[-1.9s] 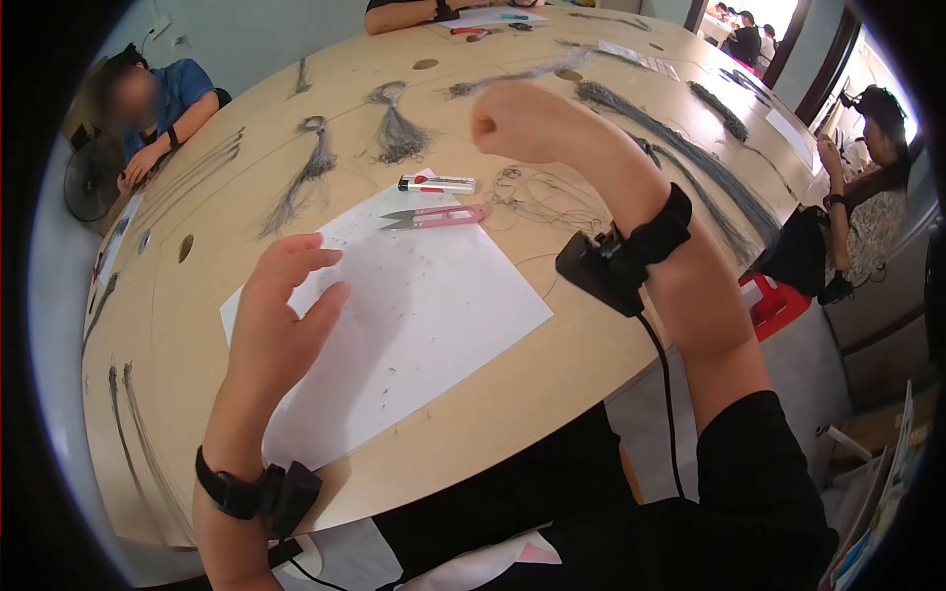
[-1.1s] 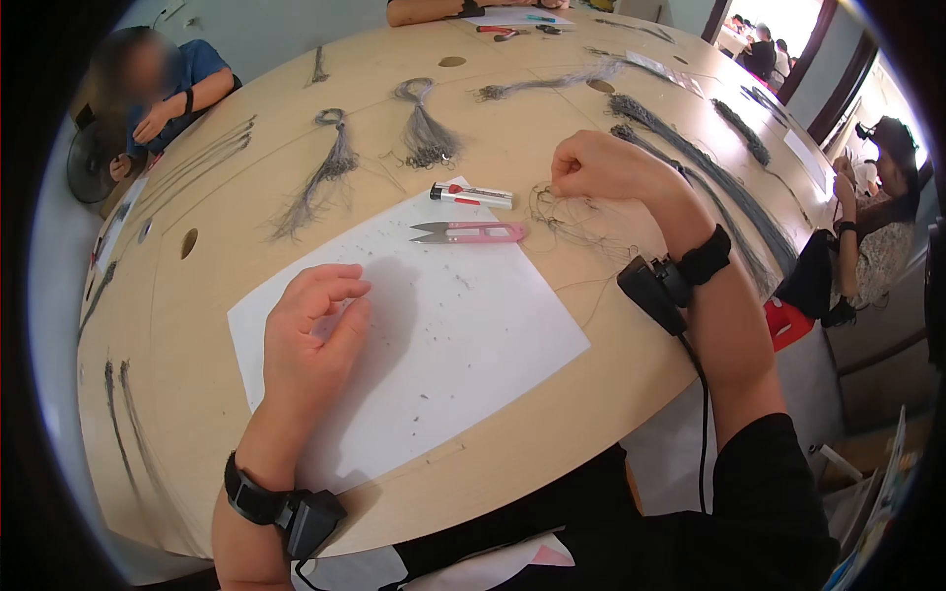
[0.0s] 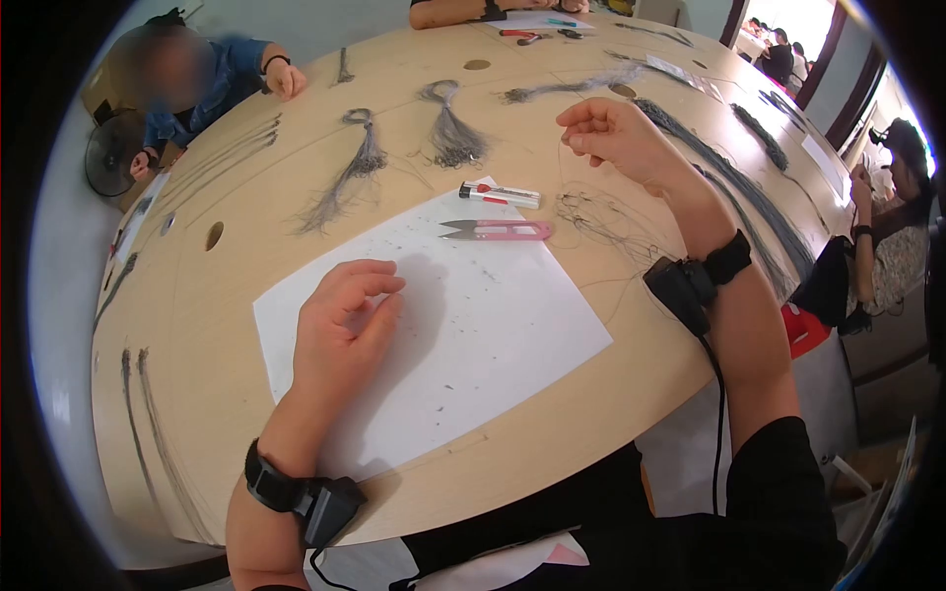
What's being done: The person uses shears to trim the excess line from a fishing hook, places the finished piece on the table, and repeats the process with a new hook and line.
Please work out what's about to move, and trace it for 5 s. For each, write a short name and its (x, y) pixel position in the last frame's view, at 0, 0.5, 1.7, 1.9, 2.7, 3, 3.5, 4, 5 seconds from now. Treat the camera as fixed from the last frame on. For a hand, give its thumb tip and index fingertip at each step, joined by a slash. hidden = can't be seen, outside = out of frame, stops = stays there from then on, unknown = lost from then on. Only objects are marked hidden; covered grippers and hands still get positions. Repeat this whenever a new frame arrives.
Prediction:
fishing hook with line: (563, 146) (415, 193) (366, 266) (360, 265) (351, 254) (376, 269) (384, 275) (382, 271) (359, 251)
left hand: (392, 301)/(396, 285) (369, 278)/(374, 237) (371, 286)/(378, 287) (362, 282)/(375, 283) (342, 271)/(365, 275) (374, 286)/(389, 288) (391, 295)/(400, 290) (382, 289)/(394, 283) (361, 267)/(379, 265)
right hand: (574, 139)/(564, 127) (451, 167)/(422, 124) (394, 263)/(361, 227) (389, 266)/(357, 222) (432, 281)/(416, 252) (406, 274)/(413, 269) (403, 276)/(413, 276) (410, 275)/(407, 274) (507, 230)/(509, 213)

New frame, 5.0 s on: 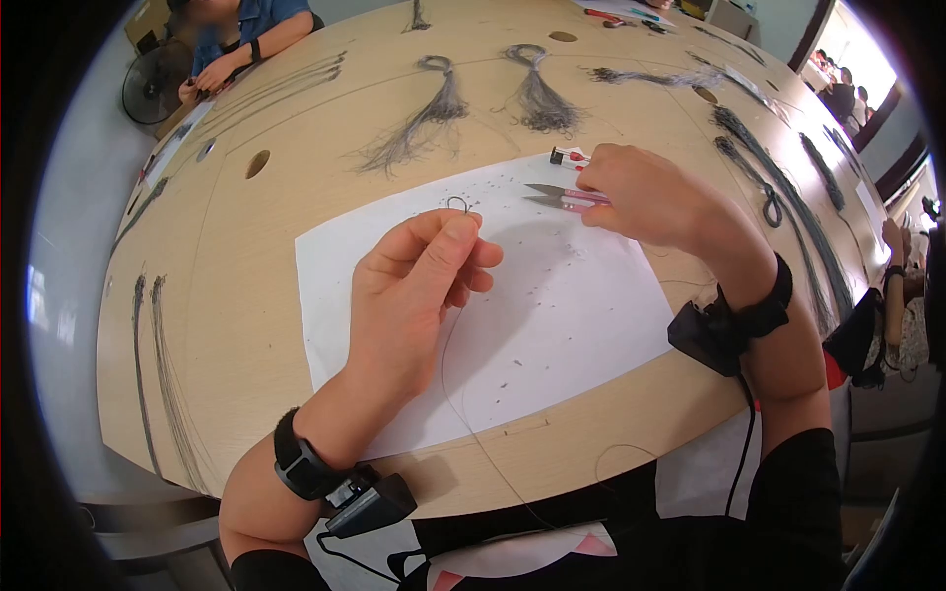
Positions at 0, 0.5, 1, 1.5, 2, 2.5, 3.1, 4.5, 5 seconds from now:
pink-handled thread shears: (581, 199) (572, 149) (514, 213) (504, 218) (501, 222) (498, 225) (505, 177) (535, 181) (532, 182)
fishing hook with line: (457, 204) (458, 202) (460, 204) (461, 208) (457, 212) (455, 211) (460, 211) (496, 235) (491, 234)
left hand: (460, 223)/(475, 225) (455, 224)/(471, 221) (450, 226)/(473, 226) (459, 235)/(477, 224) (457, 237)/(469, 222) (455, 235)/(467, 225) (462, 235)/(478, 229) (491, 261)/(504, 252) (488, 253)/(501, 252)
right hand: (600, 214)/(602, 197) (562, 161)/(564, 153) (501, 242)/(497, 203) (494, 248)/(497, 212) unknown

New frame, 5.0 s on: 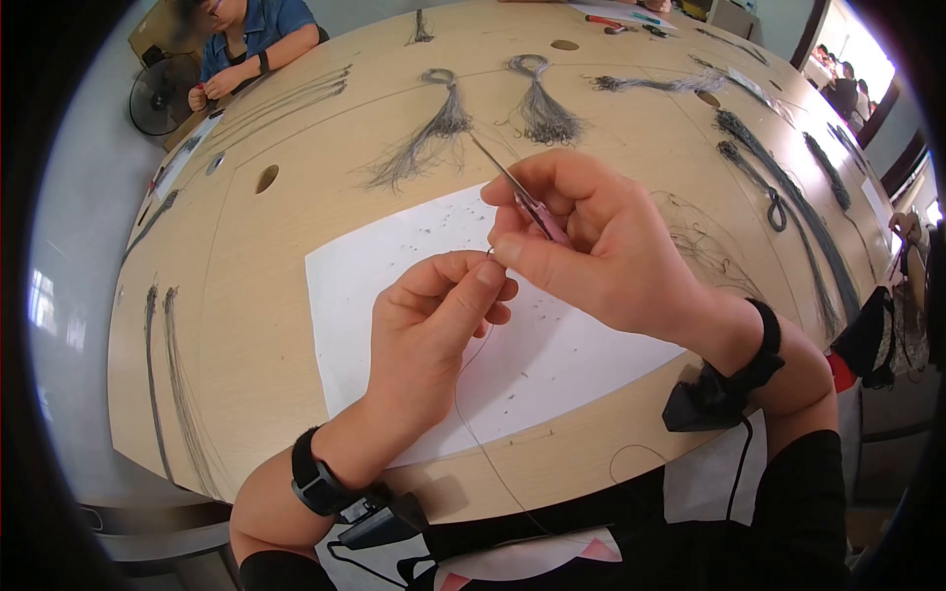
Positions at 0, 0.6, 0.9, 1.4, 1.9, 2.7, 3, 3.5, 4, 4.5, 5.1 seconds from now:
pink-handled thread shears: (529, 202) (520, 220) (515, 242) (531, 355) (543, 323) (626, 134) (629, 159) stops
fishing hook with line: (491, 253) (442, 189) hidden hidden (147, 292) hidden hidden hidden hidden hidden hidden
left hand: (488, 271)/(502, 269) (427, 203)/(453, 192) unknown
right hand: (513, 230)/(506, 202) (492, 275)/(500, 254) (490, 320)/(499, 305) (510, 442)/(512, 419) (498, 372)/(506, 350) (622, 151)/(635, 143) (637, 145)/(641, 131) (694, 206)/(696, 201) (696, 198)/(702, 204) (686, 215)/(706, 223) (676, 191)/(695, 197)

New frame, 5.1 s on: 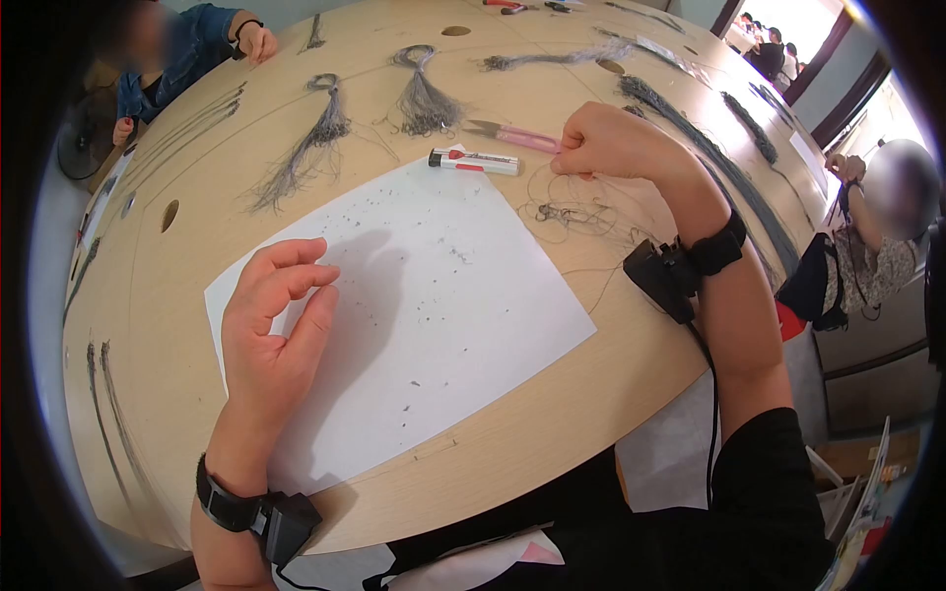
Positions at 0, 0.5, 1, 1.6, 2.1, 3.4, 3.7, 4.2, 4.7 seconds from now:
fishing hook with line: (556, 171) (566, 152) (559, 177) (544, 113) (414, 210) (382, 327) (387, 328) (383, 329) (400, 338)
right hand: (565, 164)/(588, 167) (569, 152)/(583, 151) (568, 171)/(587, 167) (553, 111)/(543, 102) (439, 209)/(421, 188) (407, 325)/(402, 318) (405, 329)/(411, 311) (414, 323)/(410, 317) (415, 337)/(418, 322)

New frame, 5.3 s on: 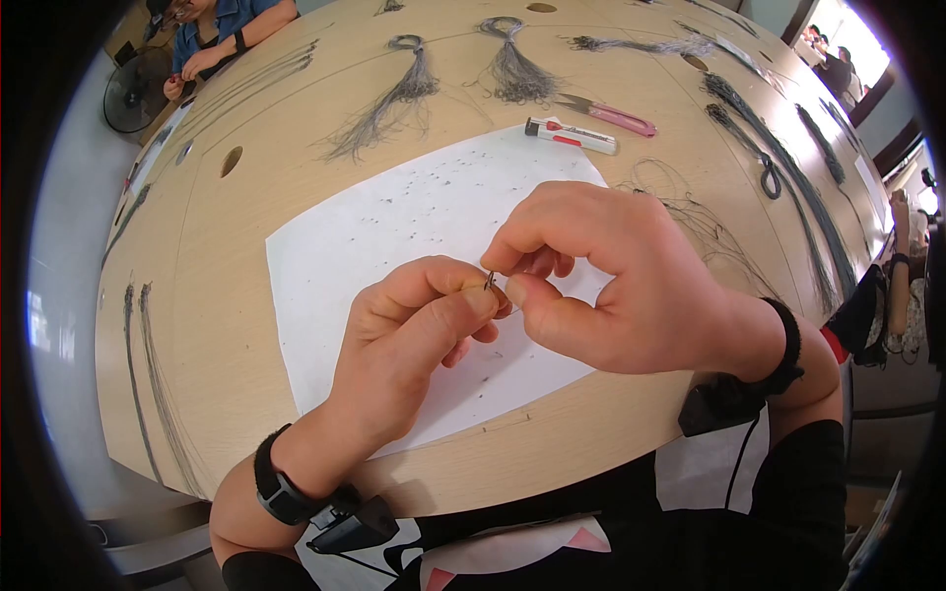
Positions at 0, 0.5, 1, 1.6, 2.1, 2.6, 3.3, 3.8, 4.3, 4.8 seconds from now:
fishing hook with line: (489, 281) (501, 310) (500, 300) (500, 288) (499, 289) (498, 289) (496, 290) (497, 284) (498, 296) (464, 260)
left hand: (475, 296)/(494, 294) (483, 320)/(502, 317) (484, 301)/(500, 296) (482, 302)/(498, 297) (488, 310)/(482, 310) (482, 311)/(487, 314) (482, 308)/(481, 307) (481, 308)/(479, 296) (481, 314)/(477, 313) (460, 296)/(457, 294)
right hand: (538, 280)/(530, 274) (522, 305)/(529, 295) (530, 305)/(524, 283) (528, 293)/(532, 285) (516, 307)/(533, 285) (524, 300)/(529, 284) (522, 295)/(531, 287) (518, 284)/(531, 275) (513, 306)/(530, 292) (555, 213)/(560, 202)

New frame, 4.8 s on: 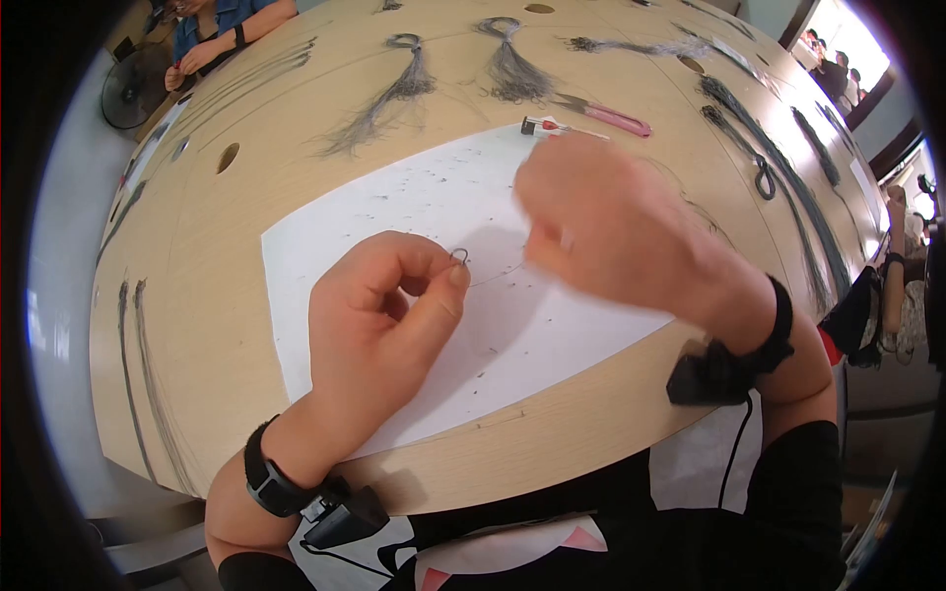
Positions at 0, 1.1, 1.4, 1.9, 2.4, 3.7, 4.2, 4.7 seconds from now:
pink-handled thread shears: hidden (514, 209) (491, 243) (484, 253) (484, 253) (503, 293) (504, 282) (496, 302)
fishing hook with line: (460, 256) (433, 237) (433, 238) (439, 250) (437, 249) hidden hidden hidden
left hand: (455, 291)/(453, 289) (436, 265)/(444, 258) (433, 268)/(441, 249) (440, 276)/(448, 250) (441, 274)/(445, 251) (477, 301)/(483, 288) (465, 299)/(487, 281) (475, 310)/(479, 287)
right hand: (551, 210)/(556, 199) (503, 246)/(506, 194) (487, 289)/(492, 235) (480, 296)/(486, 252) (478, 295)/(489, 252) (509, 304)/(499, 252) (520, 298)/(497, 231) (512, 310)/(493, 255)

